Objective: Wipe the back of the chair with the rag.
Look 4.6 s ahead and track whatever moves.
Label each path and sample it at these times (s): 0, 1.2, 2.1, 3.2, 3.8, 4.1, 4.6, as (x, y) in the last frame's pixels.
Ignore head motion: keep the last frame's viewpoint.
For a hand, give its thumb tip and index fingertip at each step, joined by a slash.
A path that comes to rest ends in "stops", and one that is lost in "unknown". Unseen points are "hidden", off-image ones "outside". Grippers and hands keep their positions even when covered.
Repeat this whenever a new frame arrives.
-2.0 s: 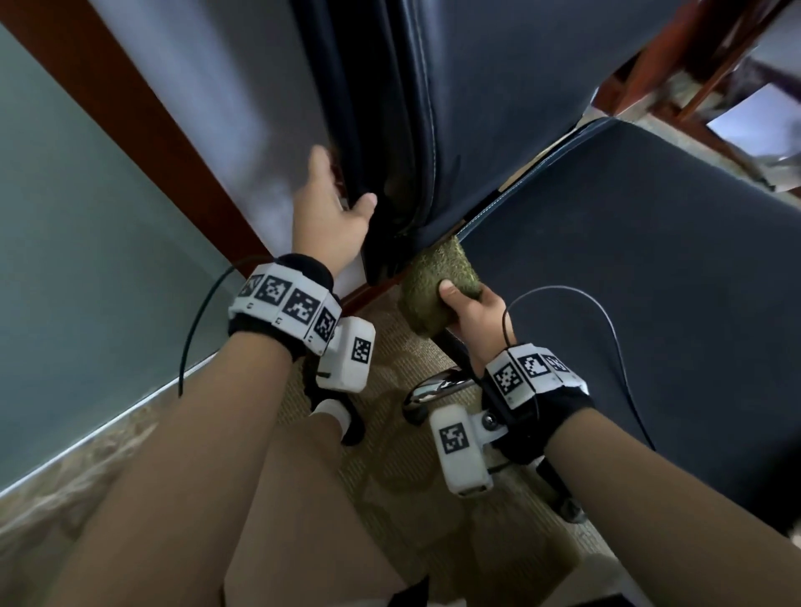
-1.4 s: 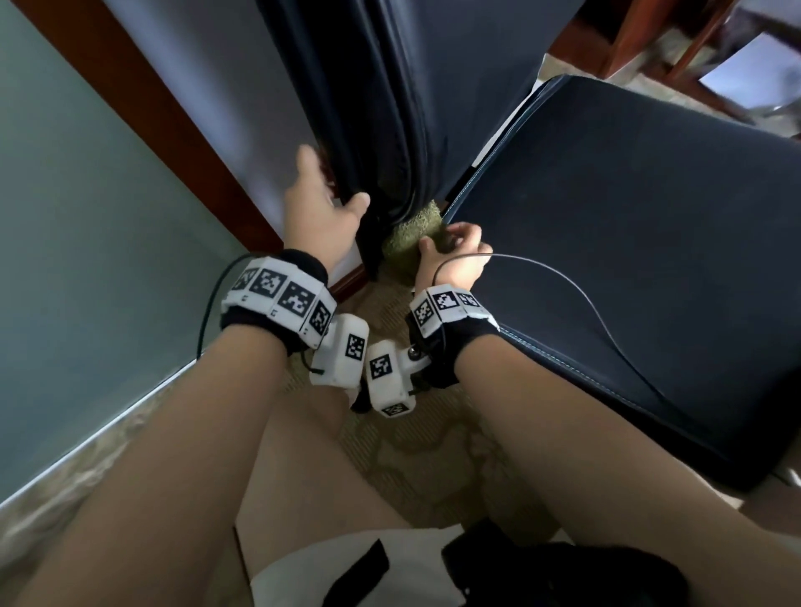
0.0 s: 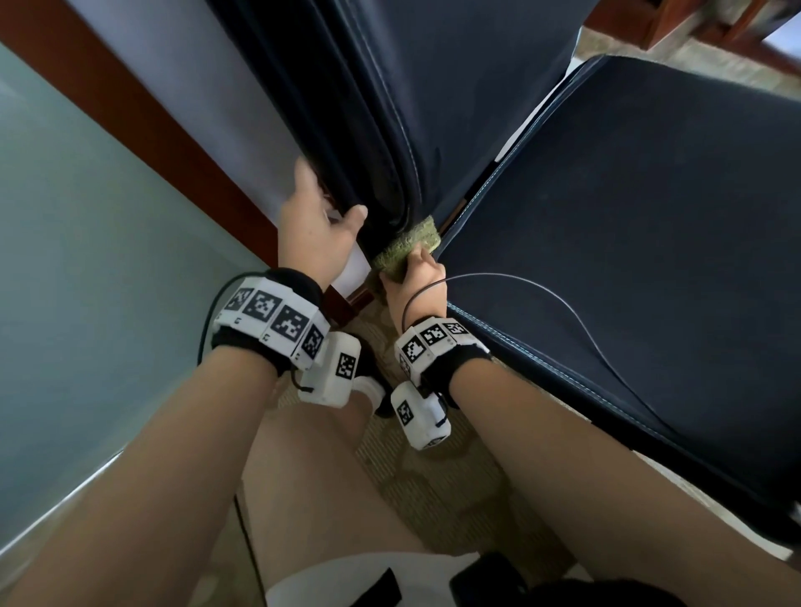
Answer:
olive green rag: (408, 247) (395, 261) (401, 280) (387, 251) (394, 270) (394, 249) (404, 258)
left hand: (358, 206)/(329, 163) (353, 185)/(256, 93) (351, 200)/(264, 102) (356, 195)/(267, 99) (352, 197)/(280, 91) (340, 201)/(266, 103) (342, 205)/(272, 99)
right hand: (382, 268)/(412, 249) (389, 275)/(414, 235) (389, 308)/(414, 264) (354, 279)/(404, 233) (375, 289)/(404, 256) (371, 273)/(401, 228) (390, 281)/(415, 243)

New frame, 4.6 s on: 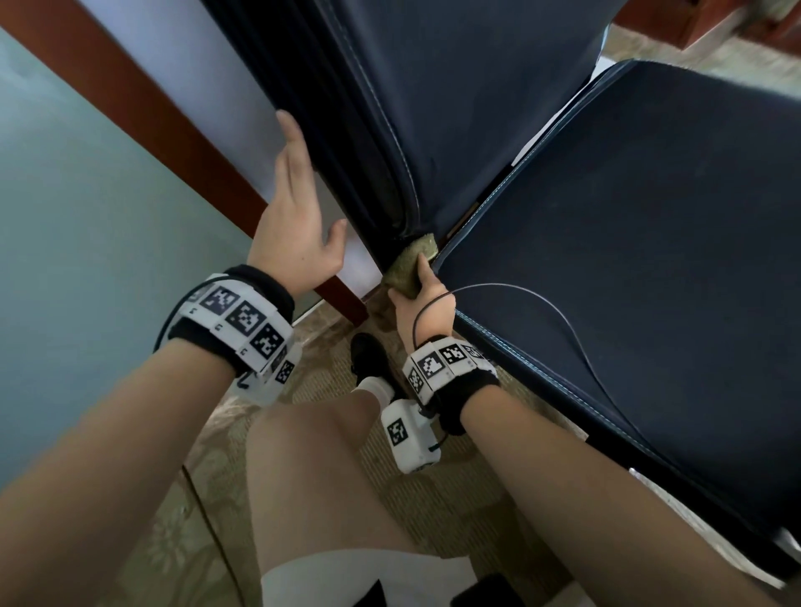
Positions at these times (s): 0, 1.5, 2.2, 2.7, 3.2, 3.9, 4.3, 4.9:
olive green rag: (409, 265) outside outside outside outside outside outside outside
left hand: (345, 216)/(280, 118) outside unknown
right hand: (394, 287)/(420, 250) (316, 88)/outside outside outside outside (351, 91)/outside (469, 35)/outside outside

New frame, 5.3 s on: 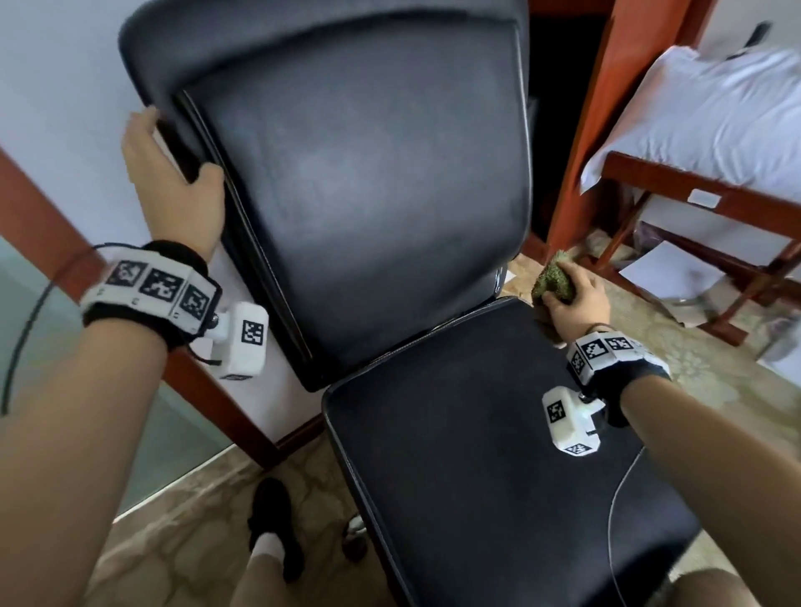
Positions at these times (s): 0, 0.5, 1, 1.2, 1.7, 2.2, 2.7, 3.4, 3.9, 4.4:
olive green rag: (553, 288) (583, 238) (557, 120) (556, 95) (543, 106) (690, 111) outside outside outside outside
black leather office chair: (407, 307) (407, 307) (407, 307) (407, 307) (402, 298) (492, 282) (556, 290) (570, 272) (564, 281) (564, 281)
left hand: (206, 172)/(160, 125) (446, 166)/(454, 139) (428, 144)/(398, 84) (429, 150)/(400, 86) (437, 159)/(403, 93) (522, 142)/(517, 77) (696, 107)/(724, 36) outside outside outside
right hand: (547, 293)/(559, 261) (578, 234)/(603, 213) (554, 103)/(554, 101) (547, 86)/(557, 74) (522, 105)/(543, 66) (661, 94)/(707, 73) outside outside outside outside

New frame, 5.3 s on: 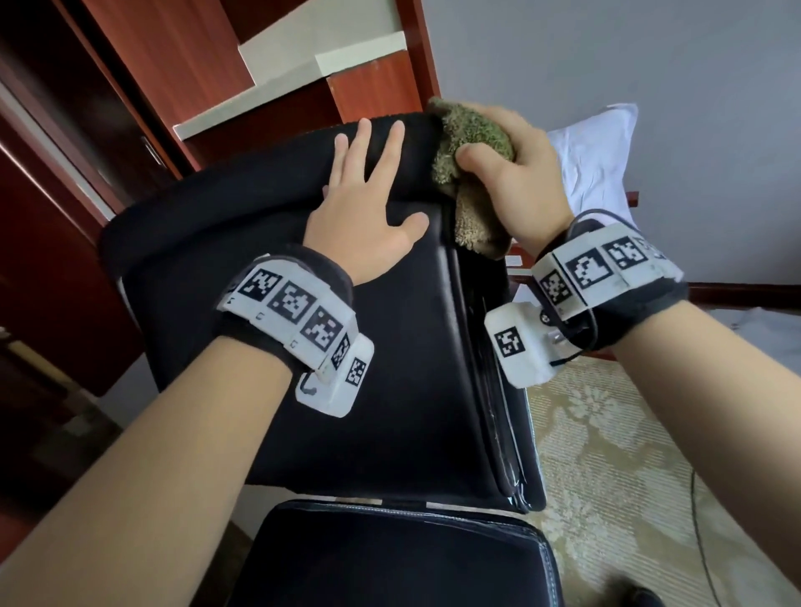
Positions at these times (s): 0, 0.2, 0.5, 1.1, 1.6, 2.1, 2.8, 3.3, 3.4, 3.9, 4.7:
olive green rag: (473, 171) (474, 172) (500, 171) (536, 211) (515, 187) (549, 213) (518, 174) (519, 176) (519, 179) (560, 231) (542, 282)
left hand: (416, 210)/(398, 120) (417, 212)/(400, 119) (431, 209)/(420, 113) (430, 212)/(427, 116) (435, 210)/(428, 114) (431, 211)/(425, 115) (433, 208)/(425, 112) (435, 208)/(428, 112) (437, 208)/(426, 114) (429, 263)/(427, 186) (446, 277)/(434, 191)
right hand: (459, 153)/(441, 109) (460, 151)/(445, 109) (480, 147)/(465, 102) (532, 192)/(522, 137) (514, 178)/(508, 124) (546, 206)/(545, 150) (517, 155)/(508, 114) (518, 220)/(501, 158) (495, 220)/(498, 155) (557, 242)/(554, 182) (544, 296)/(538, 234)

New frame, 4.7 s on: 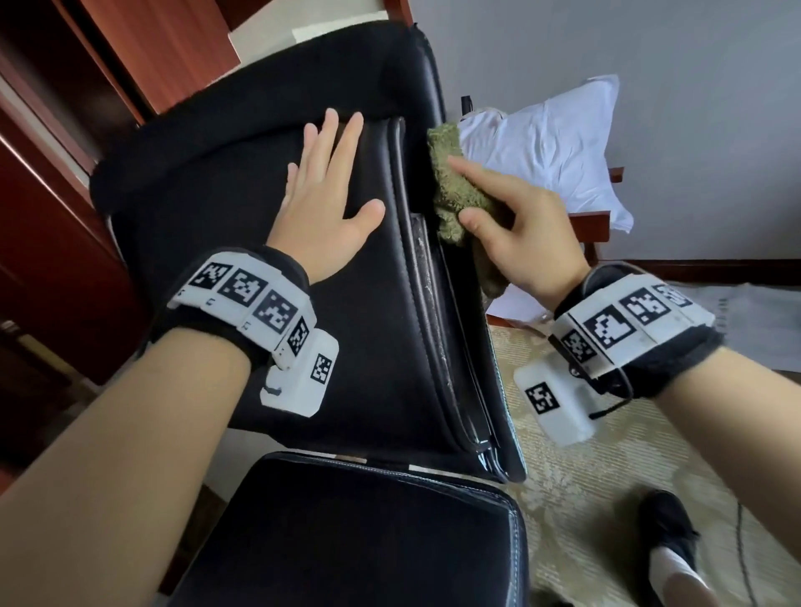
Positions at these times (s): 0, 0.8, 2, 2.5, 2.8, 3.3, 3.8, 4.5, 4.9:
olive green rag: (462, 198) (463, 191) (474, 269) (461, 219) (468, 265) (461, 226) (479, 274) (469, 268) (460, 245)
left hand: (373, 200)/(356, 111) (367, 200)/(350, 116) (373, 239)/(353, 158) (372, 238)/(354, 157) (370, 240)/(352, 159) (383, 269)/(350, 196) (382, 283)/(352, 219) stops
right hand: (463, 211)/(455, 149) (460, 208)/(461, 150) (468, 282)/(478, 229) (456, 241)/(464, 178) (464, 287)/(470, 232) (459, 244)/(464, 185) (482, 287)/(488, 235) (465, 279)/(469, 232) (458, 261)/(461, 212)

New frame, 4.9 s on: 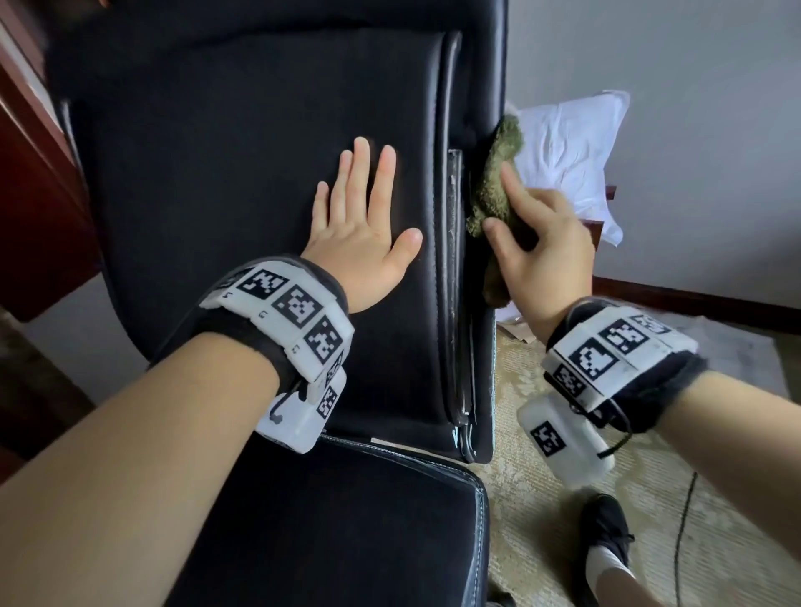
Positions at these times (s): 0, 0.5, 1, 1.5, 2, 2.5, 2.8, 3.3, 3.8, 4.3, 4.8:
olive green rag: (496, 198) (505, 186) (496, 264) (500, 216) (497, 296) (500, 279) (496, 315) (493, 342) (491, 291) (491, 358) (493, 296)
left hand: (409, 227)/(383, 147) (408, 227)/(380, 146) (407, 226)/(383, 145) (406, 225)/(381, 144) (405, 226)/(379, 144) (398, 234)/(374, 162) (418, 272)/(382, 214) (424, 285)/(378, 223) (421, 284)/(376, 224) (426, 278)/(379, 229) (403, 300)/(371, 242)
right hand: (491, 216)/(505, 161) (499, 198)/(515, 143) (485, 281)/(507, 230) (493, 224)/(511, 176) (487, 308)/(501, 265) (489, 295)/(509, 244) (490, 329)/(509, 285) (491, 352)/(511, 319) (489, 316)/(509, 278) (486, 380)/(503, 349) (492, 315)/(507, 279)

